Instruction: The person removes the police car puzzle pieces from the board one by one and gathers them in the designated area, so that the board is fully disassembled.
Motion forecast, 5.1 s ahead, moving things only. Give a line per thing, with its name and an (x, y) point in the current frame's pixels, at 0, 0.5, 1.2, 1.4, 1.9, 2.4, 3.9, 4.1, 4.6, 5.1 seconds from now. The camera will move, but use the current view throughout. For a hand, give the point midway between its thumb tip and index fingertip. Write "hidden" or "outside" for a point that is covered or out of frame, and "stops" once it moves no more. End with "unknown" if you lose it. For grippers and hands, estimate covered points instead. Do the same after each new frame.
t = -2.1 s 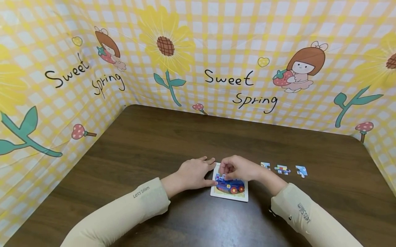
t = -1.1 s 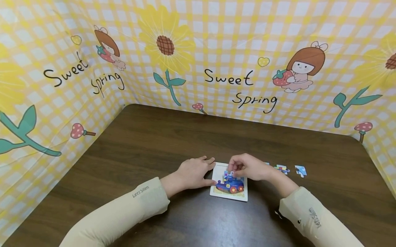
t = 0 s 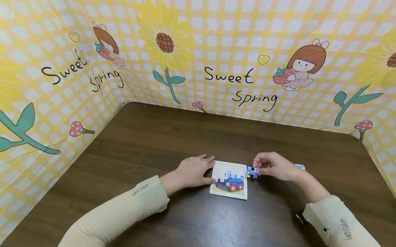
blue puzzle piece with car windshield: (252, 172) (264, 177) (267, 179) stops
right hand: (247, 170) (259, 173) (262, 174) (261, 172) (246, 169) (229, 171) (224, 174) (224, 173) (224, 172) (225, 170)

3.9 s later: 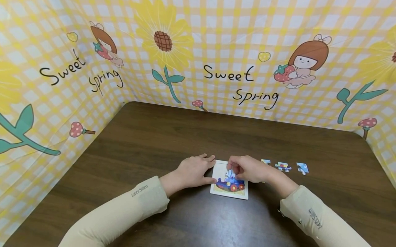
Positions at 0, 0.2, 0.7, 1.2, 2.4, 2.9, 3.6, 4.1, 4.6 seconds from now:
blue puzzle piece with police badge: (230, 177) (230, 177) (230, 177) (231, 175) (255, 175) (271, 176) (285, 179) stops
right hand: (224, 174) (224, 173) (224, 171) (225, 170) (248, 168) (265, 170) (279, 171) (279, 172) (274, 169)

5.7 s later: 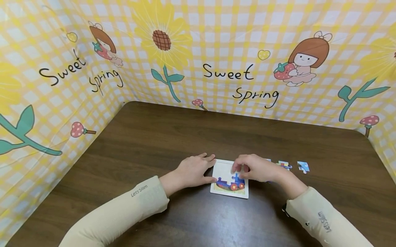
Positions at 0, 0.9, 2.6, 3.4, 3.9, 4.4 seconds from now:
blue puzzle piece with car rear: (239, 178) (239, 178) (238, 177) (249, 171) (259, 170) (273, 169)
right hand: (229, 174) (228, 180) (229, 174) (239, 168) (249, 165) (263, 165)

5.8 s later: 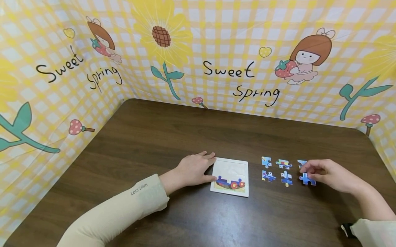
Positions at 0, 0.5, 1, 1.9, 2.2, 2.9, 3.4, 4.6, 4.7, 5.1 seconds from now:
right hand: (295, 174) (296, 176) (299, 175) (282, 166) (264, 164) (226, 166) (216, 174) (216, 179) stops

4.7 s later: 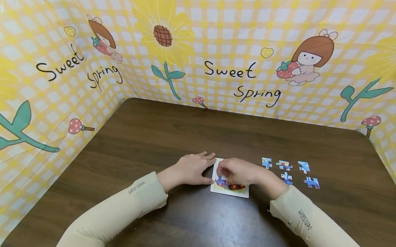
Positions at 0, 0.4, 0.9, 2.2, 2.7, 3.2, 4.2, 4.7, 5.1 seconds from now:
corner puzzle piece with car bumper: (220, 183) (220, 183) (220, 183) (232, 183) (246, 181) (262, 183) (273, 194) stops
right hand: (217, 179) (215, 178) (216, 179) (226, 176) (240, 175) (255, 177) (266, 188) (269, 184) (256, 179)

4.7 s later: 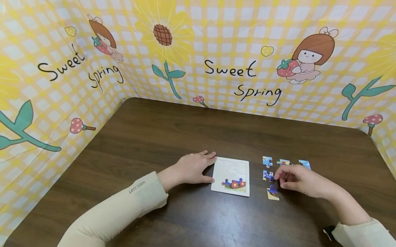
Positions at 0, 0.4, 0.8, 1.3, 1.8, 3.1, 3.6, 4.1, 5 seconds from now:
edge puzzle piece with red wheel: (231, 185) (231, 185) (231, 185) (231, 185) (232, 185) (231, 185) (231, 184) (238, 184) (259, 183)
right hand: (270, 182) (257, 178) (240, 177) (228, 181) (230, 183) (227, 183) (226, 183) (231, 180) (253, 180)

